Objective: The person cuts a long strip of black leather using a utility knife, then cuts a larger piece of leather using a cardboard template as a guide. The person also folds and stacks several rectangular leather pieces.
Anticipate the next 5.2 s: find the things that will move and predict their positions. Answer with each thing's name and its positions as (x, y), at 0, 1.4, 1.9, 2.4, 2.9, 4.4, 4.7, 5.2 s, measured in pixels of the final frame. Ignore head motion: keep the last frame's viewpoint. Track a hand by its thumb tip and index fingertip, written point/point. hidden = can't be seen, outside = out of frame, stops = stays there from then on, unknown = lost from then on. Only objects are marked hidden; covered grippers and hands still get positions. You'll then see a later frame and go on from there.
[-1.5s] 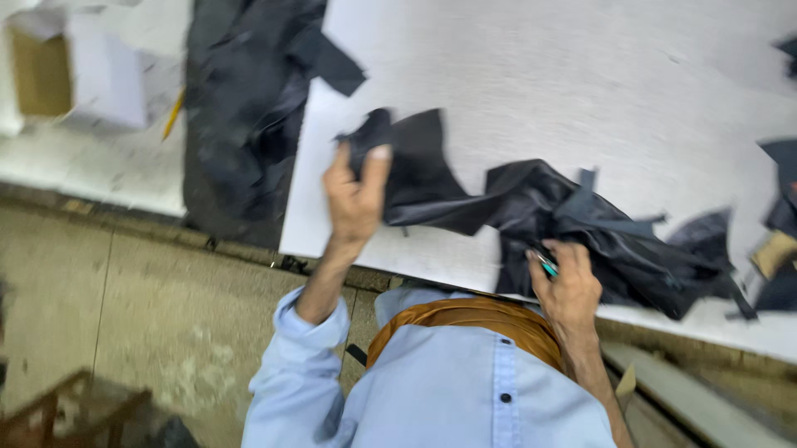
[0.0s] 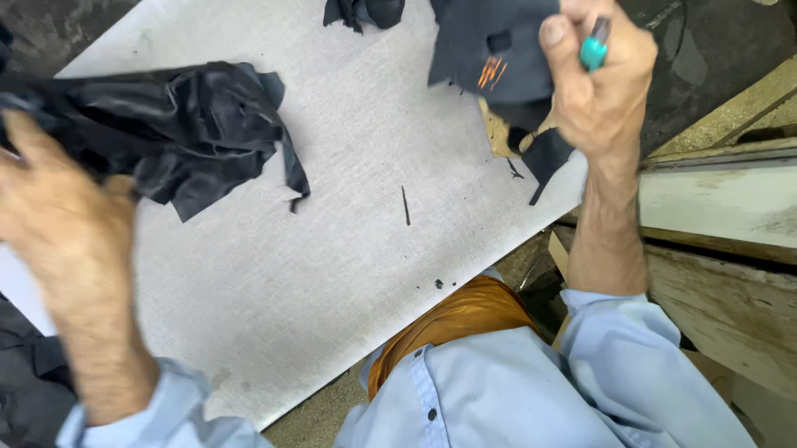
large crumpled black leather offcut: (143, 127) (161, 211) stops
ragged black leather piece with holes: (498, 56) (315, 245) (328, 228) (343, 260) (354, 221) (328, 269) (328, 266) (321, 275)
teal utility knife: (595, 47) (370, 259) (342, 216) (430, 248) (441, 227) (447, 174) (404, 184) (380, 225)
left hand: (165, 175)/(52, 116) (239, 305)/(209, 263) (294, 276)/(291, 260) (315, 318)/(310, 310) (290, 208)/(275, 203) (428, 299)/(380, 239) (421, 287)/(376, 228) (299, 324)/(262, 292)
right hand: (547, 42)/(537, 50) (372, 239)/(371, 214) (355, 187)/(362, 153) (442, 240)/(440, 227) (461, 191)/(456, 172) (465, 148)/(454, 147) (447, 170)/(437, 135) (344, 294)/(326, 264)

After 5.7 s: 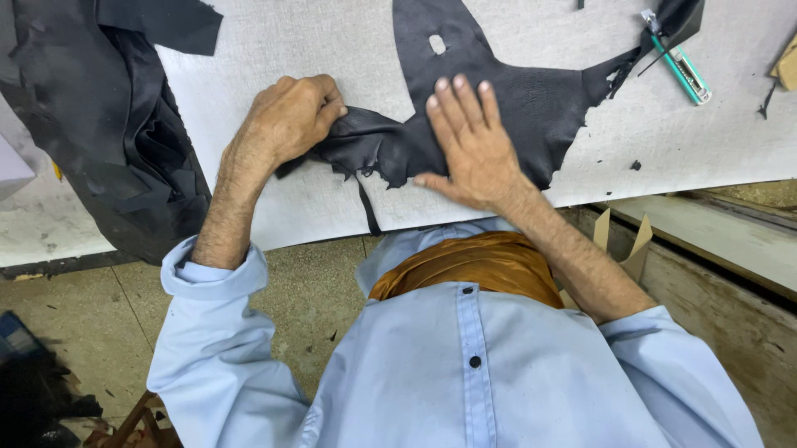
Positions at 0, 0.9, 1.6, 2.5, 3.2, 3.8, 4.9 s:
ragged black leather piece with holes: (479, 100) (481, 109) (476, 114) outside stops
wide black leather rectangle: hidden hidden hidden hidden (103, 63) (342, 169) (278, 158)
narrow black leather rectangle: (168, 20) (168, 20) (168, 20) (168, 20) (168, 20) (168, 20) (233, 112)
left hand: (337, 107)/(333, 108) (341, 44)/(337, 8) (330, 128)/(328, 101) (279, 85)/(260, 68) (74, 68)/(37, 72) (294, 199)/(287, 162) (266, 158)/(200, 122)
right hand: (415, 181)/(435, 101) (369, 209)/(355, 132) (506, 172)/(532, 136) unknown

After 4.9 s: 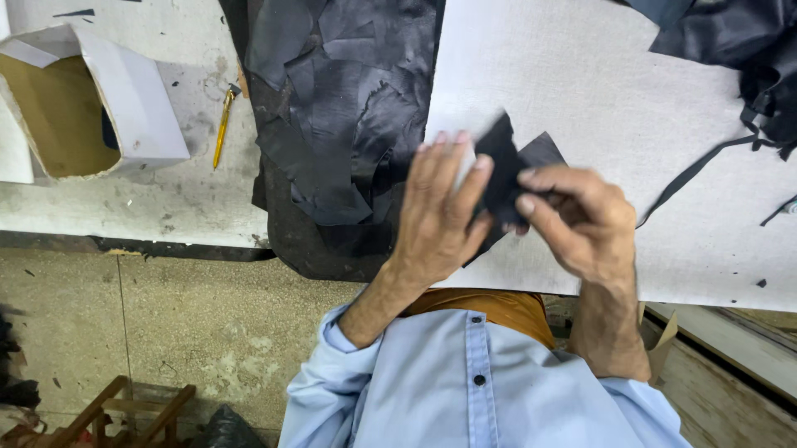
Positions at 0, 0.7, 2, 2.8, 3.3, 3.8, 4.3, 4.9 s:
narrow black leather rectangle: (496, 168) (479, 143) hidden hidden hidden hidden hidden hidden
narrow black leather rectangle: hidden hidden hidden (357, 112) (484, 144) (485, 141) hidden hidden
narrow black leather rectangle: hidden hidden hidden hidden hidden (367, 109) (487, 156) (479, 149)
left hand: (488, 209)/(475, 171) (389, 177)/(365, 160) (426, 173)/(413, 156) (365, 131)/(351, 125) (446, 182)/(433, 153) (359, 117)/(338, 112) (456, 187)/(442, 163) (373, 115)/(353, 114)
right hand: (534, 196)/(541, 177) (546, 127)/(573, 112) (508, 129)/(545, 91) (458, 179)/(464, 160) (509, 127)/(541, 90) (489, 157)/(511, 133) (510, 131)/(524, 106) (483, 164)/(499, 136)

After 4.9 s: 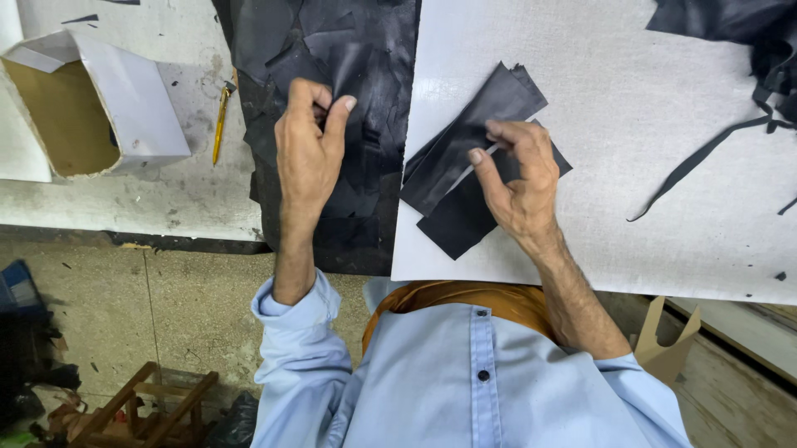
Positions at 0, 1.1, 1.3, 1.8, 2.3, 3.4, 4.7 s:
narrow black leather rectangle: (349, 87) (488, 120) hidden hidden hidden hidden hidden
narrow black leather rectangle: hidden (422, 173) (477, 164) (466, 153) hidden hidden hidden
narrow black leather rectangle: hidden hidden (313, 110) (317, 110) (467, 173) (461, 154) hidden
narrow black leather rectangle: hidden hidden hidden hidden hidden (417, 74) (463, 148)
left hand: (360, 107)/(340, 107) (413, 155)/(398, 153) (468, 202)/(454, 169) (329, 119)/(290, 117) (447, 173)/(440, 145) (404, 69)/(392, 56) (325, 49)/(309, 40)
right hand: (473, 154)/(488, 125) (464, 180)/(447, 162) (498, 149)/(510, 115) (490, 130)/(525, 96) (483, 163)/(473, 133) (470, 151)/(496, 104) (487, 139)/(505, 112)

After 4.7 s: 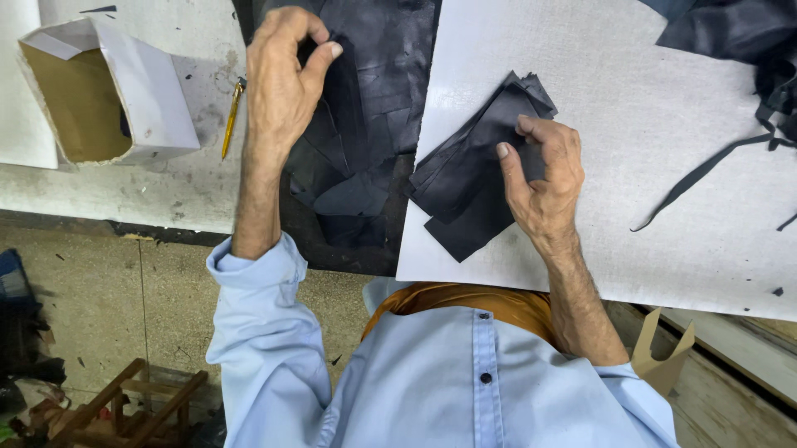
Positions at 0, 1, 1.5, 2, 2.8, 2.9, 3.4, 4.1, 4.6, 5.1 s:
narrow black leather rectangle: (342, 100) (469, 140) (477, 135) (477, 135) (477, 135) (477, 135) hidden hidden hidden hidden
squarish black leather panel: hidden (380, 31) (380, 29) (420, 10) outside stops
long black leather strip: hidden hidden hidden (399, 50) (390, 48) (380, 34) (495, 93) (580, 134) (506, 158) (578, 174)
left hand: (342, 50)/(327, 39) (464, 187)/(453, 168) (469, 170)/(458, 157) (475, 162)/(464, 154) (372, 23)/(356, 31) outside/(337, 5) (496, 169)/(491, 106) (363, 193)/(364, 182) (305, 199)/(305, 187) (353, 120)/(359, 102)
right hand: (497, 145)/(516, 118) (487, 97)/(502, 74) (383, 52)/(405, 40) unknown

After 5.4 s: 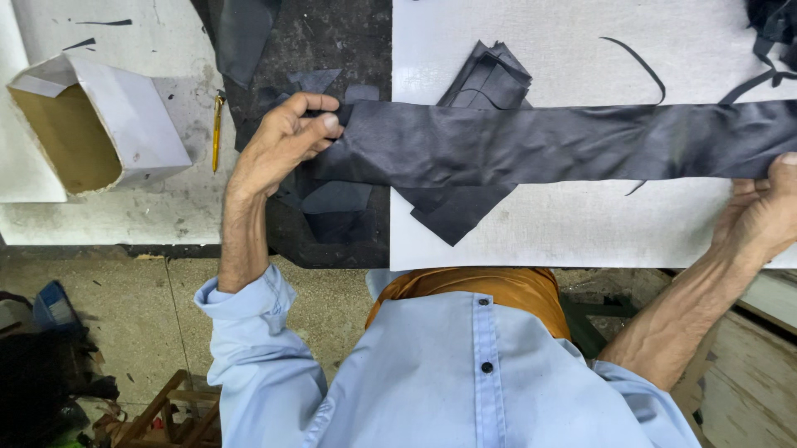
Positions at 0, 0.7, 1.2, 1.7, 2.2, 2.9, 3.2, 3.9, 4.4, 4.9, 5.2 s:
long black leather strip: (567, 143) (570, 149) (656, 141) (635, 144) (624, 142) (643, 142) (675, 144) (689, 151) (672, 166) outside (775, 177)
small dark leather patch: (336, 198) (336, 198) (336, 198) (336, 198) (336, 198) (336, 198) (336, 198) (336, 198) (336, 198) (336, 198) (322, 205)
left hand: (329, 122)/(332, 107) (350, 149)/(332, 151) (538, 153)/(503, 157) (504, 146)/(486, 143) (493, 141)/(476, 139) (469, 142)/(452, 143) (534, 154)/(519, 140) (511, 156)/(490, 150) (610, 194)/(586, 182) (536, 215)/(530, 186) (342, 201)/(301, 198)
right hand: (775, 161)/(770, 153) (755, 164)/(760, 151) (738, 158)/(764, 147) (745, 157)/(770, 146) (737, 157)/(762, 148) (723, 157)/(740, 147) (728, 161)/(743, 147) (698, 182)/(715, 158) (631, 199)/(652, 179) (788, 196)/(796, 193) (756, 196)/(771, 197)

